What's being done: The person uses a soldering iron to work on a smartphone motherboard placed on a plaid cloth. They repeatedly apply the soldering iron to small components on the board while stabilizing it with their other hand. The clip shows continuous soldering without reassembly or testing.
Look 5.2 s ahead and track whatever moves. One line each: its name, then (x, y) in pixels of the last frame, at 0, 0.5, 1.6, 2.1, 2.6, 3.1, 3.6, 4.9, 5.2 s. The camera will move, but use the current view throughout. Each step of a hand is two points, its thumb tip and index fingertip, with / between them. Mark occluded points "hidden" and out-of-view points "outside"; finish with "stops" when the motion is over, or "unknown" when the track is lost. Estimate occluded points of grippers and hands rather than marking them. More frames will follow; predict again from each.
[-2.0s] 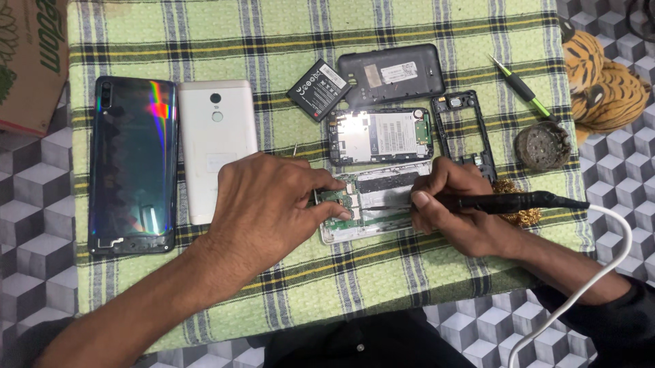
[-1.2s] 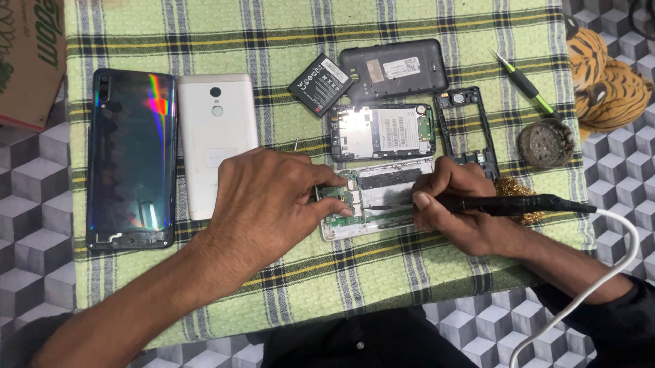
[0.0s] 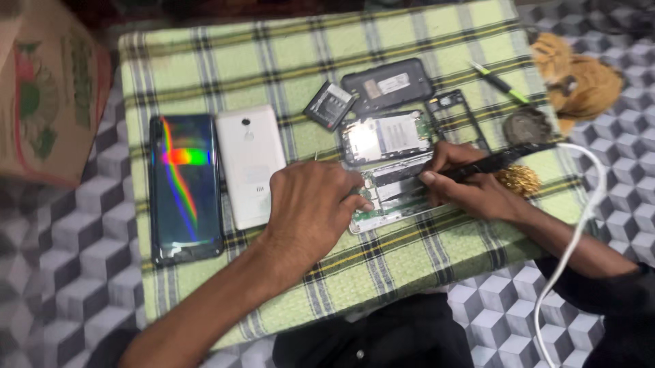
black soldering iron with white cord: (471, 169) (448, 162) (502, 129) (497, 132) (530, 138) (550, 148) (576, 138) (587, 134) (598, 132)
left hand: (371, 204)/(354, 196) (339, 207)/(318, 204) (407, 152)/(386, 146) (395, 163)/(378, 148) (400, 178)/(386, 156) (415, 180)/(398, 157) (426, 167)/(416, 140) (427, 132)/(405, 111) (432, 142)/(421, 122)
right hand: (425, 178)/(435, 183) (401, 169)/(414, 180) (457, 135)/(474, 145) (458, 143)/(471, 154) (471, 154)/(487, 159) (486, 165)/(499, 160) (509, 152)/(523, 143) (508, 135)/(536, 128) (516, 134)/(544, 127)

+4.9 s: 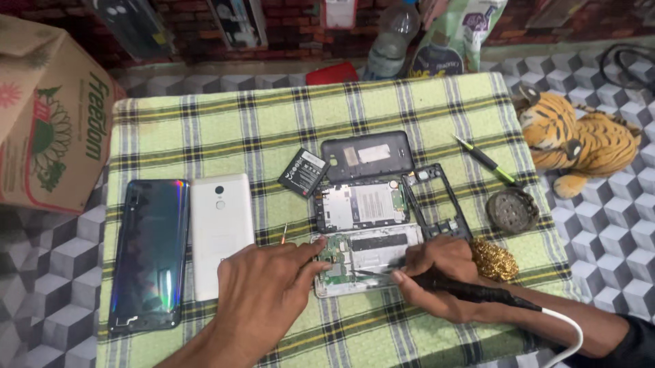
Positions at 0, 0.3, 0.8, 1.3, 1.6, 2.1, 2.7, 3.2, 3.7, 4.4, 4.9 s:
black soldering iron with white cord: (450, 288) (458, 288) (467, 285) (467, 289) (466, 283) (471, 272) (467, 264) (469, 271) (469, 275) (472, 276) (477, 280)
left hand: (330, 268)/(323, 241) (333, 278)/(333, 253) (335, 282)/(335, 268) (338, 282)/(337, 264) (341, 278)/(335, 261) (340, 279)/(329, 253) (342, 277)/(334, 251) (344, 278)/(338, 246) (346, 280)/(339, 247) stops
right hand: (396, 276)/(415, 275) (402, 275)/(421, 275) (413, 270)/(431, 271) (412, 270)/(437, 275) (411, 266)/(435, 273) (419, 260)/(427, 255) (421, 255)/(432, 262) (418, 263)/(432, 267) (422, 261)/(439, 268) (422, 263)/(441, 270) (426, 270)/(443, 276)

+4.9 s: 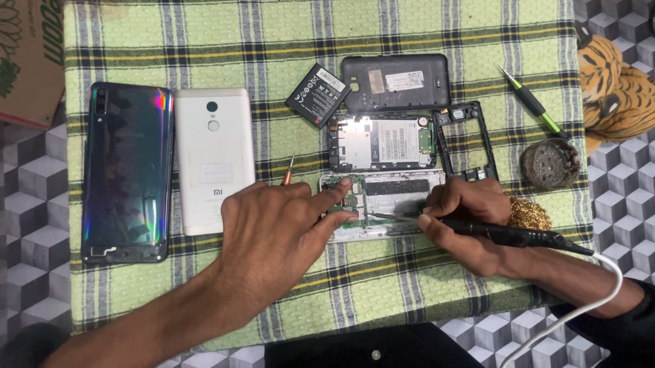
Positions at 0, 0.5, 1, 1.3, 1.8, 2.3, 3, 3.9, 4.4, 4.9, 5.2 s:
black soldering iron with white cord: (481, 231) (481, 229) (480, 234) (479, 235) (474, 234) (475, 231) (477, 172) (484, 173) (489, 180) (484, 181) (477, 172)
left hand: (351, 220)/(341, 188) (349, 220)/(340, 186) (348, 221)/(341, 186) (349, 220)/(341, 186) (345, 220)/(336, 185) (344, 220)/(335, 186) (343, 220)/(338, 185) (341, 220)/(338, 183) (343, 219)/(340, 183) (343, 219)/(335, 189) (330, 214)/(336, 199)
right hand: (428, 217)/(446, 224) (428, 213)/(448, 221) (427, 216)/(452, 225) (426, 216)/(451, 223) (416, 217)/(437, 225) (420, 217)/(440, 222) (453, 173)/(455, 153) (450, 179)/(446, 166) (442, 178)/(443, 180) (434, 178)/(442, 184) (432, 173)/(441, 184)

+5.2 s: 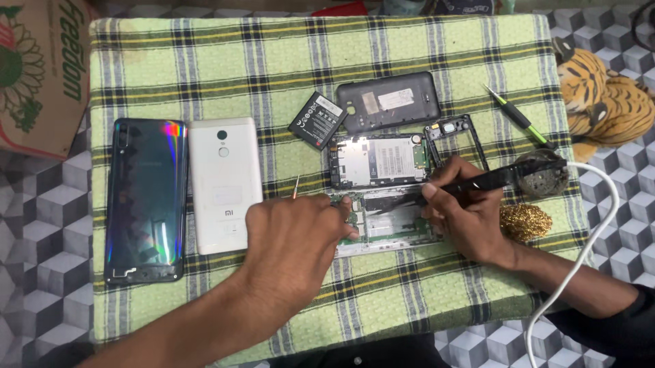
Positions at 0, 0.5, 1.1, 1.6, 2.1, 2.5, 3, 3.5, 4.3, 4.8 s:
black soldering iron with white cord: (473, 184) (471, 183) (459, 180) (464, 184) (468, 186) (468, 184) (468, 183) (473, 190) (473, 187) (478, 190)
left hand: (334, 231)/(339, 216) (328, 230)/(343, 201) (349, 237)/(342, 204) (349, 240)/(338, 211) (348, 242)/(340, 212) (349, 241)/(343, 211) (349, 240)/(341, 211) (350, 240)/(342, 209) (350, 244)/(345, 206) (351, 244)/(341, 213)
right hand: (430, 187)/(440, 196) (427, 188)/(432, 196) (416, 192)/(423, 197) (420, 194)/(426, 200) (425, 196)/(428, 199) (423, 193)/(427, 198) (424, 192)/(428, 196) (429, 192)/(435, 200) (430, 190)/(434, 198) (434, 193)/(440, 200)

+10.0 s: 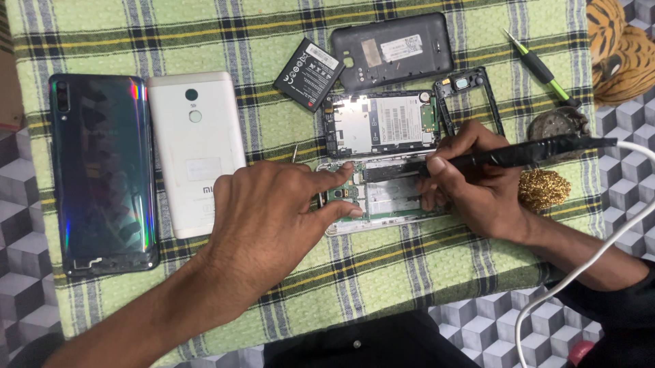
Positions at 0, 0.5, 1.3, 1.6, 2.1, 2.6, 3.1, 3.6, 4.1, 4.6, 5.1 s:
black soldering iron with white cord: (491, 157) (491, 156) (497, 158) (499, 159) (501, 161) (501, 177) (494, 202) (495, 202) (496, 202) (494, 212) (496, 211)
right hand: (437, 158)/(447, 165) (440, 157)/(447, 164) (444, 158)/(452, 164) (445, 157)/(453, 164) (447, 161)/(455, 167) (437, 173)/(447, 176) (429, 194)/(442, 188) (430, 191)/(444, 186) (433, 190)/(444, 187) (424, 199)/(444, 189) (425, 200)/(444, 187)

